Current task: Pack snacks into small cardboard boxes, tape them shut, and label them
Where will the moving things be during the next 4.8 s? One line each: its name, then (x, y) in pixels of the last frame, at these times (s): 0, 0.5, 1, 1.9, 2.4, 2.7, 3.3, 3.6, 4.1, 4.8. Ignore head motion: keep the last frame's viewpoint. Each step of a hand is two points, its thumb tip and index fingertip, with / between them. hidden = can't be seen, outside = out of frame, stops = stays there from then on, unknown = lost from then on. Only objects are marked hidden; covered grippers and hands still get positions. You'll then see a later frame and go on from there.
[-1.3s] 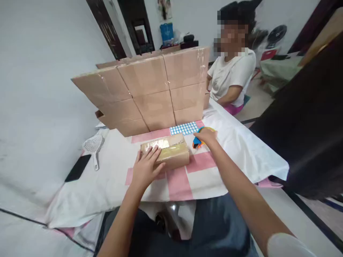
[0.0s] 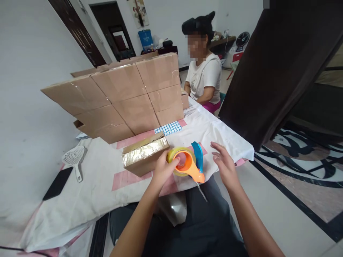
orange and blue tape dispenser with yellow roll: (187, 163) (182, 144) (187, 172) (184, 164) (182, 167) (186, 168) (186, 171) (187, 171) stops
left hand: (180, 158)/(177, 154) (184, 148)/(178, 145) (186, 172)/(180, 147) (182, 175)/(182, 173) (181, 175)/(180, 179) (183, 178)/(183, 182) (181, 181)/(182, 182) (180, 182)/(182, 183) (182, 178)/(183, 180) (179, 190)/(180, 189)
right hand: (211, 156)/(206, 148) (175, 170)/(174, 158) (191, 168)/(184, 159) (188, 161)/(179, 156) (186, 168)/(177, 160) (191, 166)/(182, 164) (194, 172)/(182, 168) (194, 172)/(183, 171) (193, 167)/(187, 171) (197, 161)/(192, 169)

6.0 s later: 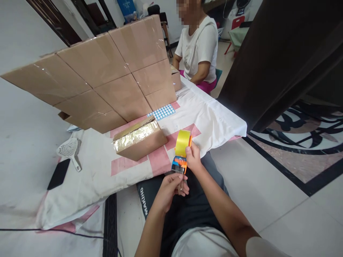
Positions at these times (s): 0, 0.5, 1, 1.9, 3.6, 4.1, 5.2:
orange and blue tape dispenser with yellow roll: (182, 150) (184, 147) (185, 146) (188, 147) (181, 132) stops
strip of clear tape: (180, 175) (181, 173) (181, 172) (178, 173) hidden (146, 178) (129, 135)
left hand: (180, 174)/(187, 180) (184, 177)/(188, 184) (181, 182)/(185, 189) (172, 186)/(176, 200) (124, 182)/(128, 181) (148, 181)/(150, 177) (134, 142)/(131, 137)
right hand: (185, 145)/(183, 149) (188, 143)/(186, 146) (183, 141)/(185, 140) (186, 142)/(187, 142) (179, 127)/(180, 127) (144, 175)/(144, 174) (135, 126)/(128, 123)

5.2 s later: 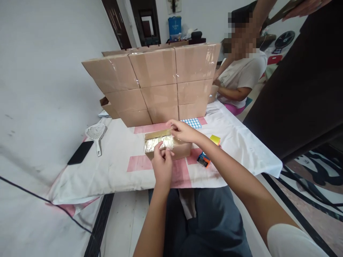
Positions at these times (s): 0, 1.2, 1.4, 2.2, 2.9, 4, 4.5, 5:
sheet of blue-bordered labels: (191, 124) (191, 124) (191, 124) (191, 124) (187, 124) (184, 128) (186, 127) (187, 127)
left hand: (168, 149)/(164, 142) (174, 158)/(169, 148) (174, 159)/(168, 149) (166, 165)/(157, 154) (166, 168)/(164, 159) (166, 168)/(167, 162) (166, 167)/(168, 163) (166, 167)/(169, 165)
right hand: (172, 133)/(166, 128) (169, 132)/(168, 133) (169, 134)/(169, 133) (181, 126)/(179, 124) (196, 120)/(199, 122) (191, 134)/(190, 128) (192, 131)/(193, 123) (193, 125)/(192, 124)

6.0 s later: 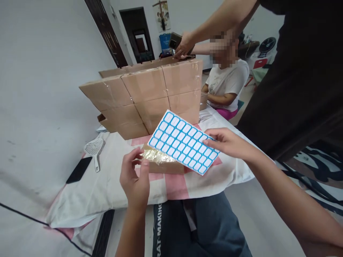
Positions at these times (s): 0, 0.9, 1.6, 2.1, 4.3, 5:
sheet of blue-bordered labels: (184, 142) (175, 202) (179, 210) (172, 201) (191, 127) (186, 130)
small blue-bordered label sticker: hidden hidden hidden (175, 186) hidden (147, 208)
left hand: (144, 159)/(141, 150) (162, 188)/(164, 177) (169, 194)/(175, 186) (173, 191)/(174, 186) (137, 204)/(137, 212) (146, 206)/(143, 207)
right hand: (202, 143)/(201, 146) (172, 185)/(171, 194) (179, 196)/(175, 203) (182, 191)/(179, 198) (202, 122)/(196, 122) unknown

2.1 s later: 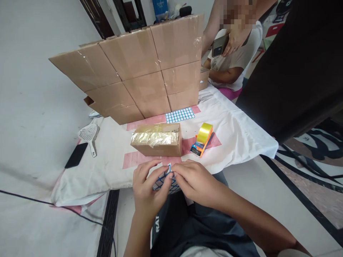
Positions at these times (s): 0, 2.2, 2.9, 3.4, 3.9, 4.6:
sheet of blue-bordered labels: (167, 183) (190, 109) (185, 112) (182, 115) stops
small blue-bordered label sticker: (169, 168) hidden (145, 189) (160, 172) (175, 164) (181, 142)
left hand: (167, 173)/(168, 168) (133, 185)/(134, 192) (143, 188)/(141, 188) (159, 172)/(156, 173) (174, 166)/(173, 164) (141, 135)/(137, 132)
right hand: (177, 174)/(174, 180) (202, 102)/(196, 102) unknown

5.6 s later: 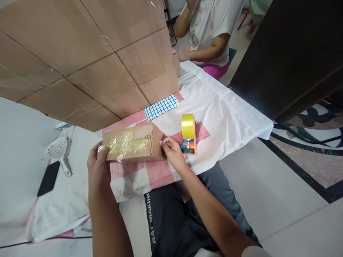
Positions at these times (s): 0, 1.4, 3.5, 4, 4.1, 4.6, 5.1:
small taped cardboard box: hidden (128, 156) (199, 71) stops
small blue-bordered label sticker: (162, 143) hidden (199, 79) stops
small open cardboard box: (36, 113) (36, 113) (36, 113) (50, 109) (48, 110) (35, 114) (33, 174)
right hand: (161, 142)/(163, 145) (151, 177)/(154, 136) (113, 144)/(120, 143) (115, 144)/(122, 145) (116, 144)/(122, 146) (115, 143)/(122, 145) (104, 155)/(97, 135)

